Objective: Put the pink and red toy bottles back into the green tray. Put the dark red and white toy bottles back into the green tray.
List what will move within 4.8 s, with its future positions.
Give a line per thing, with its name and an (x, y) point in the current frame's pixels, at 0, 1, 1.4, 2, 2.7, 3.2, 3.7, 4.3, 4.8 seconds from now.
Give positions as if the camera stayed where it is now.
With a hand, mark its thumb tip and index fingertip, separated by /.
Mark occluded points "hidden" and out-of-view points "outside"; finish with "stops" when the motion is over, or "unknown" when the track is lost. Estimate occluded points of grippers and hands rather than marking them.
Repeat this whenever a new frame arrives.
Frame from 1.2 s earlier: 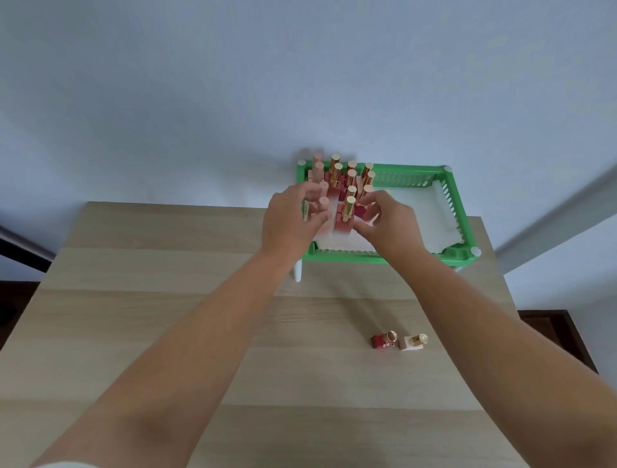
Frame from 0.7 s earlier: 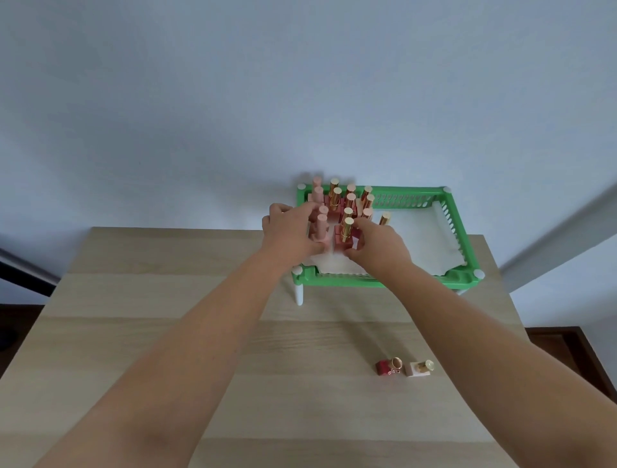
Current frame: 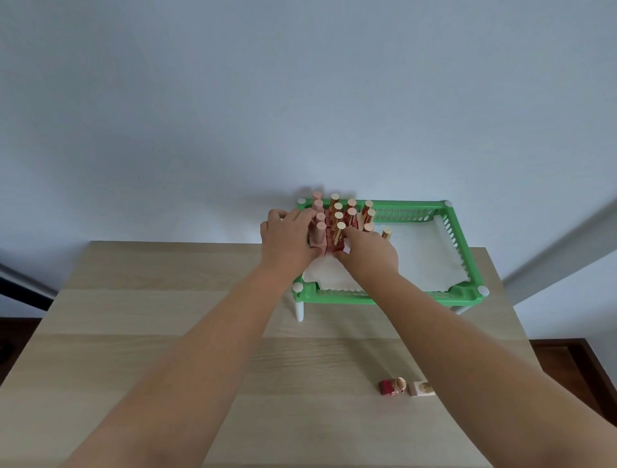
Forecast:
dark red toy bottle: (390, 386) (390, 386) (390, 386) (390, 386) (397, 382) (364, 275) (366, 253) (365, 253) (358, 247)
white toy bottle with gold cap: (421, 388) (421, 388) (421, 388) (421, 388) (427, 389) (409, 295) (385, 255) (383, 251) (371, 245)
white toy bottle with gold cap: (386, 234) (386, 234) (386, 234) (386, 234) (386, 234) (386, 234) (386, 234) (386, 234) (368, 229)
left hand: (322, 250)/(314, 213) (321, 243)/(312, 217) (321, 241)/(312, 219) (387, 361)/(389, 338) (402, 381)/(402, 370) (366, 267)/(366, 250) (366, 250)/(370, 236) (356, 258)/(370, 222) (348, 253)/(352, 220)
right hand: (338, 250)/(345, 247) (339, 246)/(347, 246) (337, 247)/(344, 244) (425, 358)/(425, 346) (434, 390)/(431, 380) (418, 289)/(421, 284) (390, 253)/(388, 242) (384, 265)/(389, 233) (372, 255)/(372, 234)

